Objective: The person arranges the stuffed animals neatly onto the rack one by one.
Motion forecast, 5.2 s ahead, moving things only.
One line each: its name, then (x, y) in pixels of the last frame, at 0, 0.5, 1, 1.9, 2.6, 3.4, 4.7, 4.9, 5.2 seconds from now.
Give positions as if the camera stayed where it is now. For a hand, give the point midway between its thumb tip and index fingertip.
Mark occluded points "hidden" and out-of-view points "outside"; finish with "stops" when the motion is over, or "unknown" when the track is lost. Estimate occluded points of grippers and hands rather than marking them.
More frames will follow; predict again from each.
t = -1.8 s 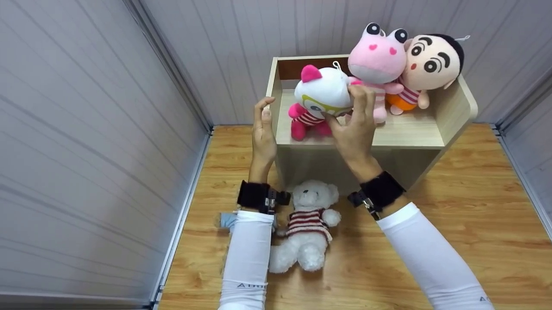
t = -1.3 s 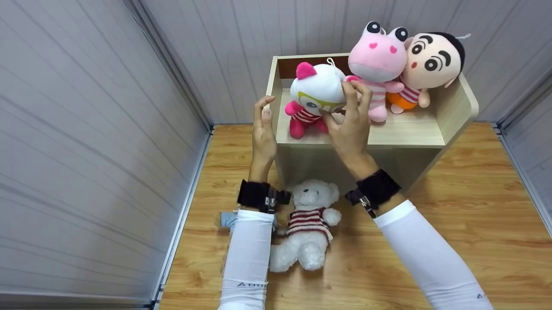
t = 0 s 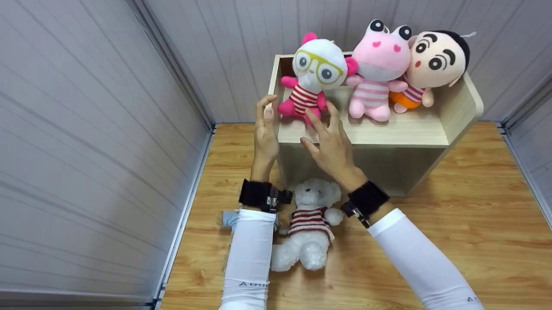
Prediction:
left hand: (270, 102) (271, 103) (270, 102) (270, 101) (270, 101) (271, 101) (282, 145) (291, 171) (299, 196)
right hand: (301, 121) (305, 117) (316, 109) (376, 124) (466, 83) stops

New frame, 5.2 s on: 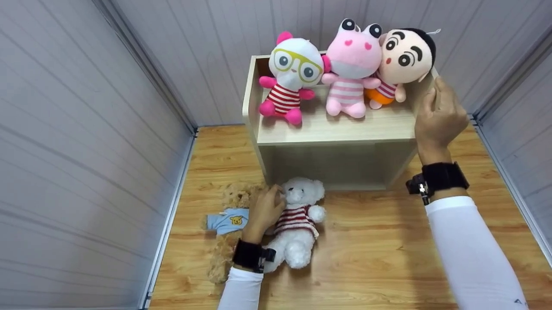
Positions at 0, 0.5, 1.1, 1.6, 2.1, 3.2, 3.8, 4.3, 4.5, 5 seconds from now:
white teddy bear in striped sweater: (295, 220) (300, 221) (307, 225) (314, 229) (317, 229) (329, 227) (334, 223) (340, 217) (344, 213) (347, 206)
left hand: (282, 195) (291, 209) (296, 211) (301, 219) (305, 224) (318, 218) (320, 209) (327, 204) (329, 201) (332, 195)

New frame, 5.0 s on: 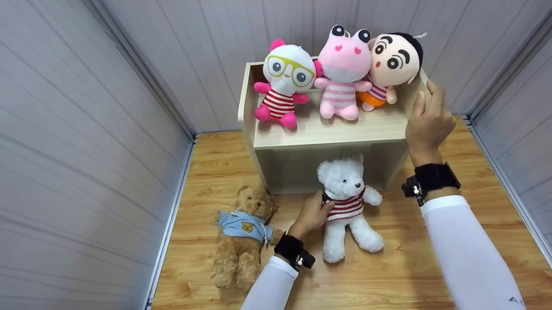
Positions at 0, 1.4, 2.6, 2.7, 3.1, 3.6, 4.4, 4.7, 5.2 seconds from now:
white teddy bear in striped sweater: (343, 207) (351, 166) (358, 163) stops
left hand: (329, 197) (332, 156) (335, 150) (336, 151) (337, 154) (325, 165) (259, 187) (234, 198) (239, 217)

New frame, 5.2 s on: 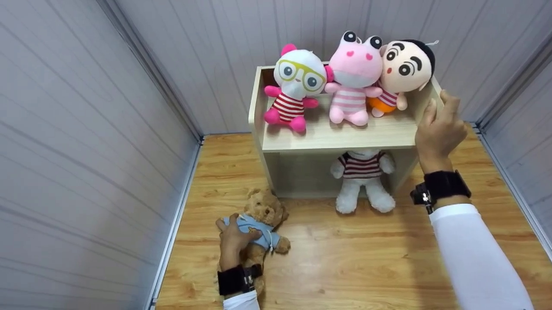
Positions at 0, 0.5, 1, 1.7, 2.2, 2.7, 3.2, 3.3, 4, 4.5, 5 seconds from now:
brown teddy bear in blue shirt: (254, 236) (256, 240) (259, 242) (286, 229) (302, 203) (309, 190) (313, 175) (313, 172) (312, 163) (313, 164) (308, 164)
left hand: (245, 220) (249, 226) (254, 230) (279, 214) (295, 189) (302, 176) (306, 160) (306, 157) (301, 144) (295, 150) (315, 165)

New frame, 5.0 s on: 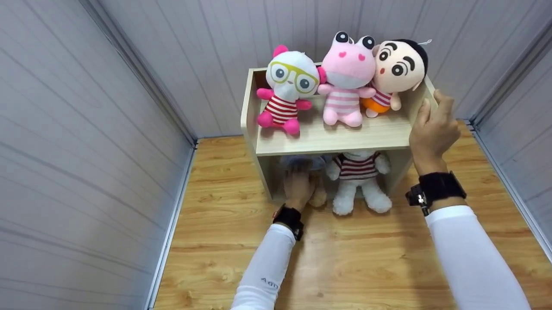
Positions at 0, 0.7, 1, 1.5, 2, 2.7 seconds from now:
left hand: (310, 167) (313, 172) (312, 175) (275, 177) (257, 165) unknown

